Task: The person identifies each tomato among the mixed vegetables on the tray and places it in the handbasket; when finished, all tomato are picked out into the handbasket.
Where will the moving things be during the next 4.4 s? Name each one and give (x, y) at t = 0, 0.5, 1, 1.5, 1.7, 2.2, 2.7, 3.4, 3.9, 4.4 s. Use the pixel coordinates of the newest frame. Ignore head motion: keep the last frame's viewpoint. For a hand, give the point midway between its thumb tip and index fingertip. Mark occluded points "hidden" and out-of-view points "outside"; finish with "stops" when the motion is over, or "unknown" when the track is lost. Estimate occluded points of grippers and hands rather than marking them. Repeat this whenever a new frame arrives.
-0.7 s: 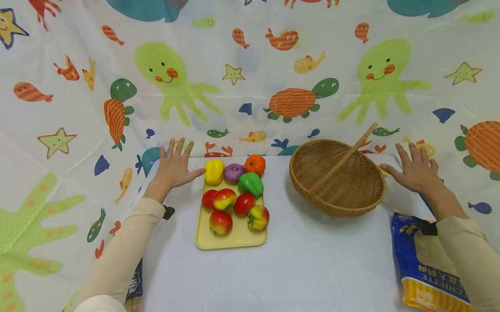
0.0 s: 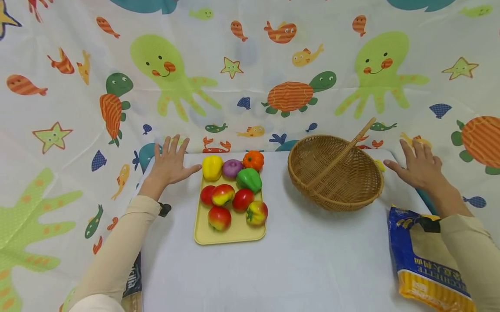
red-yellow tomato with green calyx: (257, 212) (257, 212) (257, 212) (257, 212) (257, 212) (257, 212) (256, 211) (255, 212) (262, 208) (286, 205)
left hand: (188, 151) (187, 158) (184, 174) (185, 197) (186, 200) (196, 204) stops
right hand: (393, 149) (386, 156) (365, 181) (306, 206) (282, 209) (256, 209) (251, 213) (249, 212) (256, 208) (281, 206)

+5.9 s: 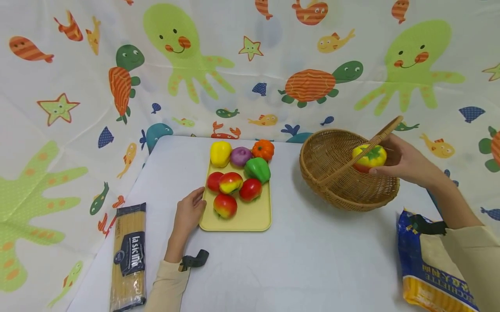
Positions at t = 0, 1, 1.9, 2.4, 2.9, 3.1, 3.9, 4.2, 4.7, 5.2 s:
red-yellow tomato with green calyx: (369, 158) (337, 150) (328, 163) (325, 165) (327, 167) (326, 166) (330, 169) stops
right hand: (367, 158) (331, 148) (322, 163) (321, 164) (321, 164) (322, 165) (325, 168) (326, 167) (343, 157) (360, 177)

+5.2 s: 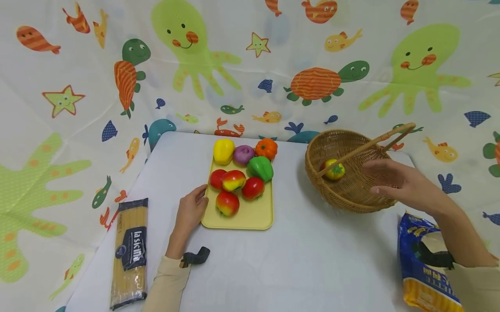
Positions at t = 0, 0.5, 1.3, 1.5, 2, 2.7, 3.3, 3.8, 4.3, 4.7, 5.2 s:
oval red-yellow tomato: (234, 180) (234, 180) (234, 180) (234, 180) (234, 180) (233, 181) (238, 179) (265, 175) (301, 173) (334, 172) (365, 177)
right hand: (365, 178) (330, 197) (256, 183) (243, 180) (230, 180) (227, 182) (232, 178) (262, 175) (301, 174) (334, 173) (367, 178)

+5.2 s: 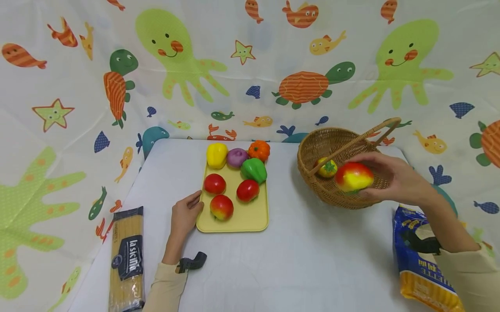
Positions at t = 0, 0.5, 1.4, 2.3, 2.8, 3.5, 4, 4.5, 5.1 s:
oval red-yellow tomato: (354, 177) (365, 158) (345, 145) (336, 155) (335, 156) (334, 158) stops
right hand: (354, 178) (364, 157) (345, 146) (336, 154) (335, 156) (335, 154) (338, 150) (334, 165) (322, 189)

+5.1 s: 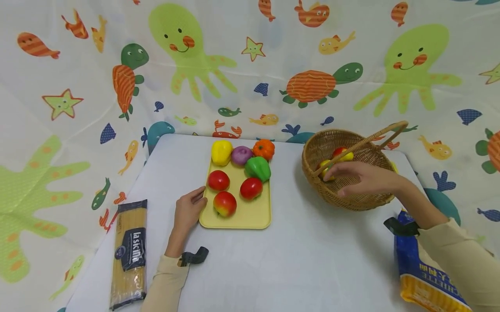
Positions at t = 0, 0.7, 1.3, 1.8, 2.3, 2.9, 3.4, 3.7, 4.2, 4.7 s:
round red-yellow tomato: (225, 205) (225, 205) (225, 205) (225, 205) (225, 205) (225, 205) (224, 203) (224, 203) (224, 202) (229, 195)
right hand: (329, 186) (308, 183) (283, 177) (262, 174) (236, 185) (219, 196) (216, 203) (215, 204) (215, 203) (221, 196)

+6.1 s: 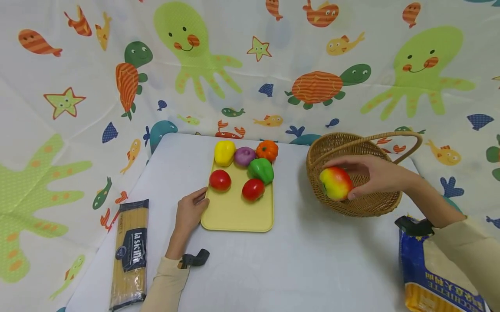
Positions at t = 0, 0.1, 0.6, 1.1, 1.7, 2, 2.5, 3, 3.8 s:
round red-yellow tomato: (335, 183) (342, 181) (357, 164) (353, 165) (352, 163) (350, 160) (351, 159) (359, 179) (359, 179)
right hand: (333, 182) (340, 180) (355, 162) (350, 162) (350, 161) (349, 158) (349, 157) (348, 157) (359, 155)

